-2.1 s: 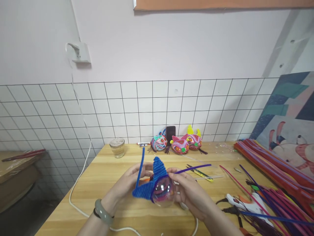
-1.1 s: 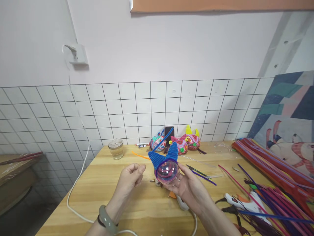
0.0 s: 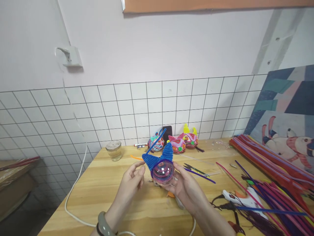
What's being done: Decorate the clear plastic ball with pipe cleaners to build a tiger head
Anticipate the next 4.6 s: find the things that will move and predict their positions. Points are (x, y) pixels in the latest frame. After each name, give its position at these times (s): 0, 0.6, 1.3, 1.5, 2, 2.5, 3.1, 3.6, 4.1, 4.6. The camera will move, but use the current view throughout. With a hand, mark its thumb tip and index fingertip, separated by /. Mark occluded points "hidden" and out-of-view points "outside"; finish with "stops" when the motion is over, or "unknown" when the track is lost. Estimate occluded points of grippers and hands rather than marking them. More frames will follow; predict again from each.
clear plastic ball with blue pipe cleaner ears: (163, 172) (159, 179) (159, 180) (159, 180) (159, 180) (159, 180) (158, 177) stops
left hand: (146, 165)/(146, 163) (155, 180)/(155, 162) (159, 185)/(162, 169) (160, 184)/(164, 170) (160, 185)/(163, 169) (158, 184)/(161, 167) (162, 188)/(161, 168) stops
right hand: (172, 163)/(169, 163) (167, 167)/(168, 168) stops

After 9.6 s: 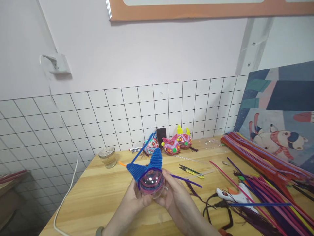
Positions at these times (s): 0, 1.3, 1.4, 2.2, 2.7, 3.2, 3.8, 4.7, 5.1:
clear plastic ball with blue pipe cleaner ears: (151, 182) (151, 182) (151, 182) (151, 182) (151, 182) (152, 180) (149, 189) (149, 183) (148, 179)
left hand: (151, 195)/(151, 172) (151, 195)/(151, 172) (151, 195)/(151, 172) (152, 196)/(151, 172) (152, 197)/(152, 171) (150, 193)/(149, 166) (144, 180)/(147, 169) (149, 193)/(151, 169) (146, 184)/(147, 170)
right hand: (162, 170)/(159, 172) (162, 169)/(159, 172) (161, 169)/(159, 172) (161, 169)/(157, 171) (160, 170)/(157, 171) (162, 170)/(162, 170) (156, 178)/(157, 174) (158, 171)/(155, 171) (159, 170)/(150, 175)

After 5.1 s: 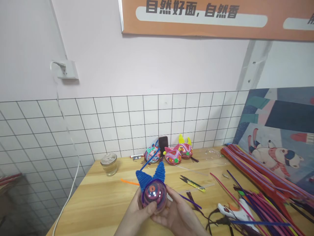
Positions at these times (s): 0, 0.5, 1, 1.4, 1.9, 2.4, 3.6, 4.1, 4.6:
clear plastic ball with blue pipe cleaner ears: (154, 195) (152, 192) (149, 199) (145, 201) (146, 195) (147, 192) (140, 189) (140, 187) (143, 189)
left hand: (154, 202)/(154, 184) (150, 195)/(152, 184) (142, 185)/(153, 187) (142, 188)/(148, 188) (143, 187)/(149, 185) (147, 193)/(149, 182) (149, 196)/(140, 173) (138, 185)/(142, 177) (141, 187)/(145, 179)
right hand: (164, 185)/(156, 190) (165, 184)/(160, 188) (160, 188)/(162, 193) (154, 188)/(157, 193) (154, 185)/(153, 188) (155, 183)/(150, 186) (161, 190)/(159, 184) (164, 188)/(161, 182) (159, 189)/(152, 182)

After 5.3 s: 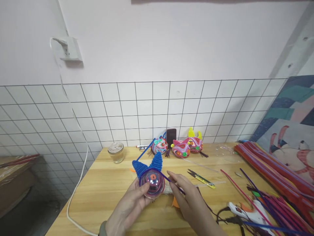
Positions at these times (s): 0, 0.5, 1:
yellow and black thread snips: (202, 179) (202, 179) (207, 170)
right hand: (172, 183)/(166, 173) (208, 176)/(206, 176) (202, 168)/(202, 166)

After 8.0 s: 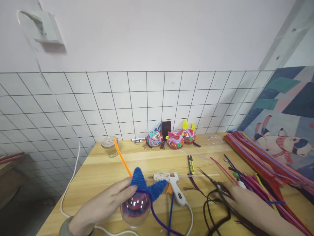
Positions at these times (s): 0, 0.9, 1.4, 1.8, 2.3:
clear plastic ball with blue pipe cleaner ears: (136, 206) (128, 209) (132, 195) (131, 189) (134, 183)
short blue pipe cleaner piece: (171, 213) (172, 224) (167, 199) (162, 221) (200, 163)
left hand: (136, 188)/(145, 179) (129, 183)/(140, 180) (128, 172)/(138, 170) (126, 167)/(136, 169) (128, 164)/(138, 166)
right hand: (219, 193)/(222, 195) (172, 205)/(172, 208) (170, 217)/(175, 218) (170, 213)/(172, 218) (196, 161)/(197, 166)

